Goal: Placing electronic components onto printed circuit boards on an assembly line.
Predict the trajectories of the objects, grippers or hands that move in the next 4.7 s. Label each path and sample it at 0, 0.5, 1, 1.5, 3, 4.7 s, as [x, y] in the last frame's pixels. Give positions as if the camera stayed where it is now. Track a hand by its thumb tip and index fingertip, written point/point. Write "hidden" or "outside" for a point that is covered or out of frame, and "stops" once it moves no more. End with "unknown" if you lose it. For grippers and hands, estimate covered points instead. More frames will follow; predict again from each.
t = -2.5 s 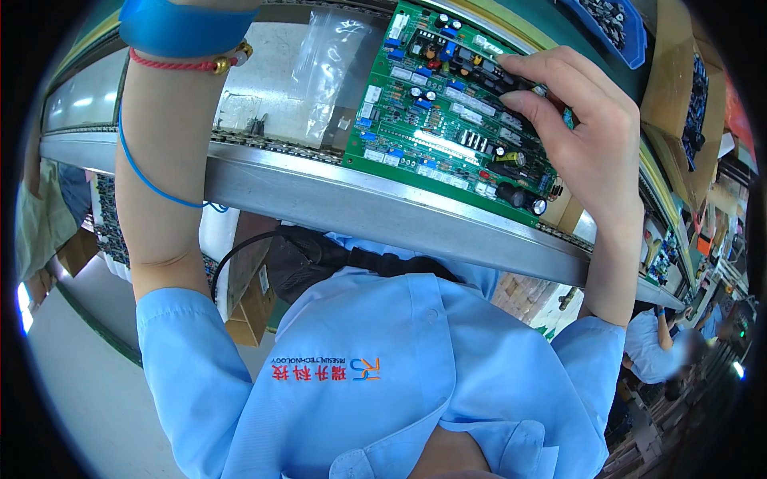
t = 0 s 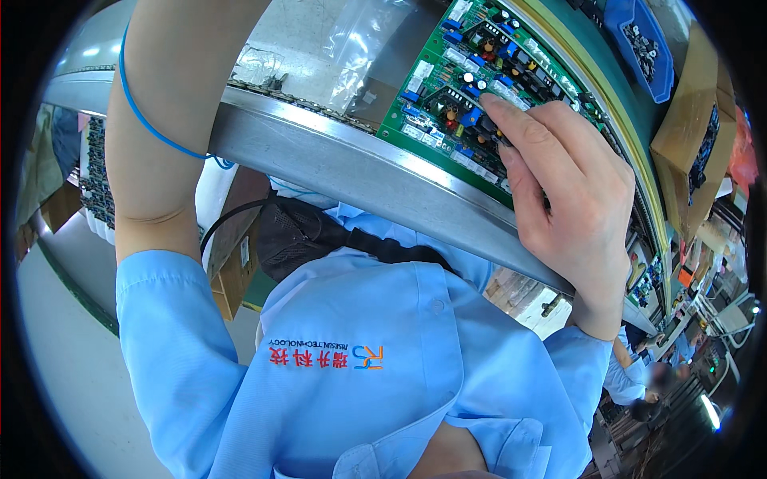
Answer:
right hand: [517, 150]/[491, 106] [514, 150]/[489, 109] [506, 164]/[495, 115] [401, 271]/[407, 259] [389, 261]/[394, 256] [387, 265]/[396, 256]

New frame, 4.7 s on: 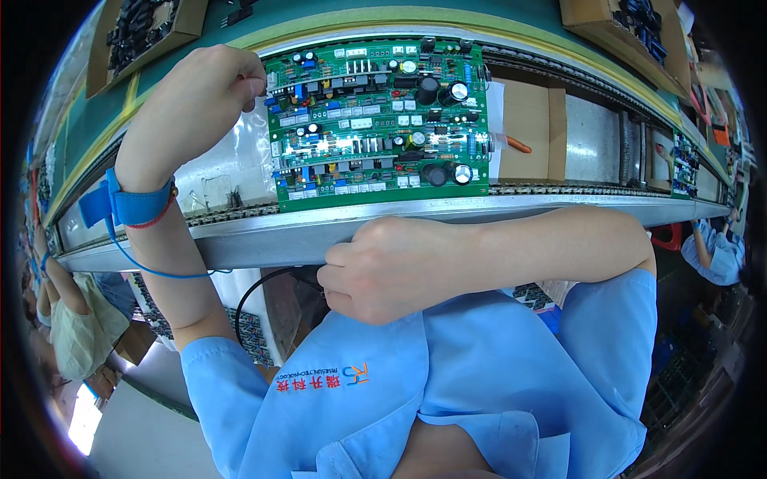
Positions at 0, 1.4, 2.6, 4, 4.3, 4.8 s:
left hand: [253, 80]/[249, 86] [249, 82]/[247, 86] [255, 78]/[253, 87] [248, 102]/[250, 97] [257, 99]/[258, 91] [271, 117]/[271, 112]
right hand: [363, 293]/[366, 283] [364, 293]/[368, 284] [366, 291]/[367, 284] [411, 319]/[373, 291] [419, 309]/[373, 289] [440, 301]/[391, 310]

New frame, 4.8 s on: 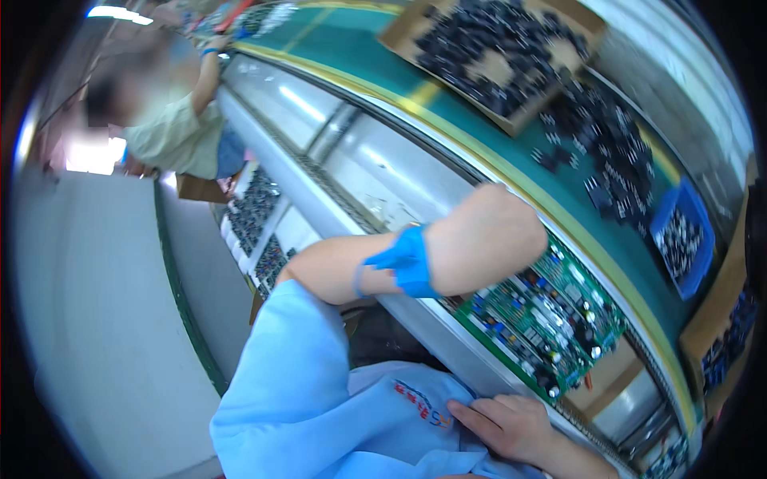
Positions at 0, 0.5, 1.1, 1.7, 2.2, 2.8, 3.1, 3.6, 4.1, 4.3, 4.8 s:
left hand: [504, 248]/[506, 244] [548, 252]/[550, 246] [568, 275]/[571, 273] [580, 260]/[583, 252] stops
right hand: [472, 427]/[447, 410] [479, 381]/[464, 360] [488, 367]/[522, 338] [487, 353]/[508, 339] [478, 361]/[503, 348] stops

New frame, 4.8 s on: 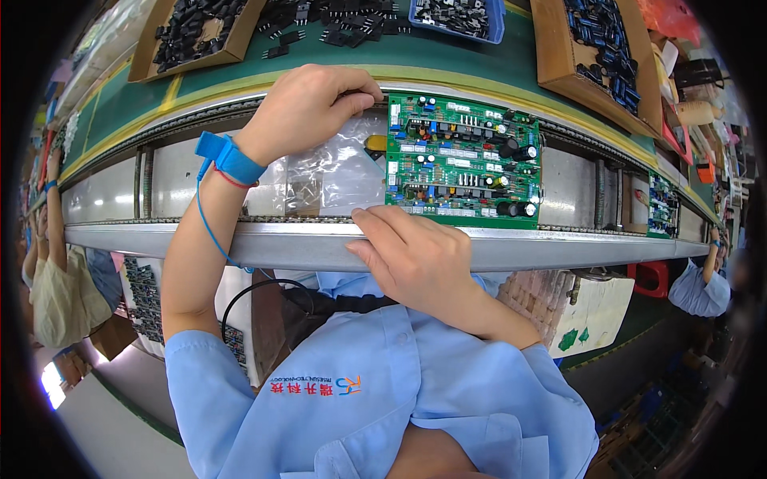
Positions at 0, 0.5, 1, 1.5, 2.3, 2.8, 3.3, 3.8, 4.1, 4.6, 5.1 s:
left hand: [367, 101]/[372, 95] [366, 100]/[372, 96] [367, 103]/[371, 97] [371, 109]/[375, 102] [381, 101]/[386, 99] [383, 101]/[389, 97] [382, 102]/[388, 99] [380, 103]/[383, 101] [370, 105]/[371, 99] [348, 101]/[354, 98] [340, 99]/[345, 98]
right hand: [356, 249]/[364, 219] [357, 248]/[364, 218] [357, 251]/[364, 221] [369, 245]/[374, 215] [544, 192]/[553, 192] [555, 197]/[562, 192] [566, 200]/[572, 195] [569, 200]/[572, 198] [565, 201]/[568, 196] [563, 211]/[568, 222] [589, 211]/[591, 221]

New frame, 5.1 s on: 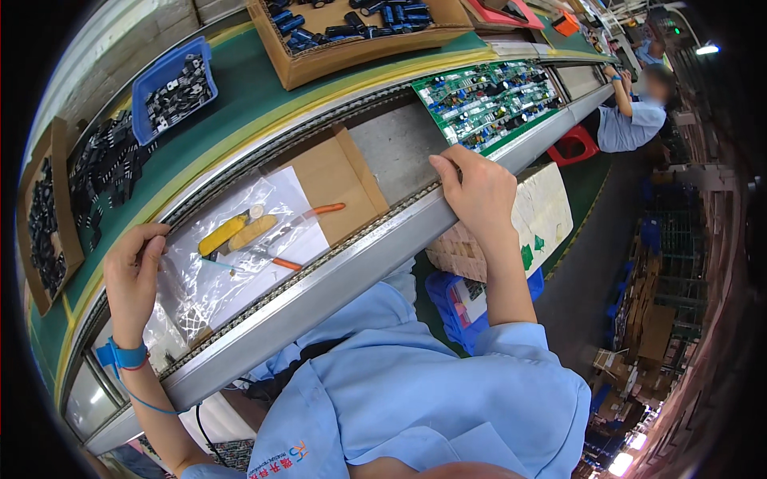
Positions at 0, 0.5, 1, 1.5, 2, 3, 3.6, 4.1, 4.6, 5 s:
left hand: [156, 238]/[160, 231] [158, 237]/[162, 230] [168, 233]/[171, 225] [182, 221]/[185, 212] stops
right hand: [436, 158]/[447, 164] [453, 144]/[461, 152] [446, 132]/[455, 133] [208, 165]/[206, 159] [197, 169]/[212, 157] [196, 173]/[215, 159] [197, 172]/[217, 156] stops

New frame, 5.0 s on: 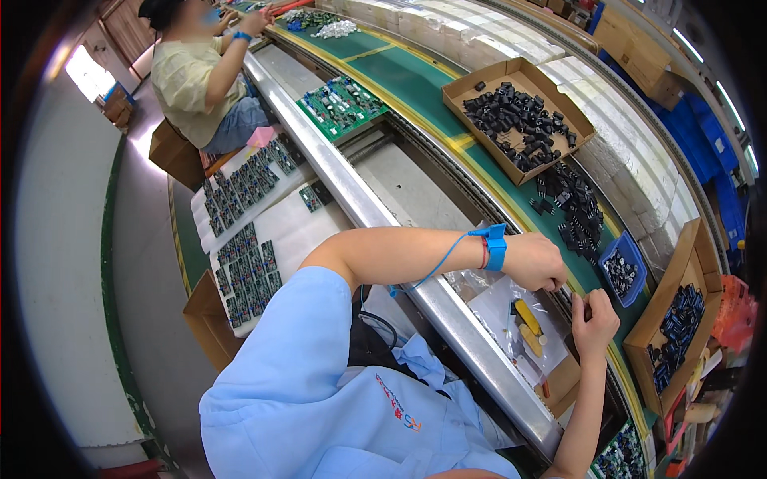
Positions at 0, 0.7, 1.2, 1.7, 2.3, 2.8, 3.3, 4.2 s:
green circuit board with white connectors: [342, 108] [342, 108] [338, 112] [365, 138] [492, 281] [519, 319] stops
left hand: [545, 289]/[547, 287] [479, 77]/[483, 71] [300, 79]/[285, 81] [319, 99]/[313, 101] [460, 255]/[480, 213] [517, 245]/[544, 220] [523, 142]/[524, 126] [519, 112]/[517, 100]
right hand: [577, 295]/[589, 310] [686, 334]/[686, 339] [658, 340]/[660, 337] [653, 334]/[648, 336] [650, 336]/[647, 333] [665, 333]/[661, 331] [655, 337]/[660, 328] [657, 338]/[660, 336]

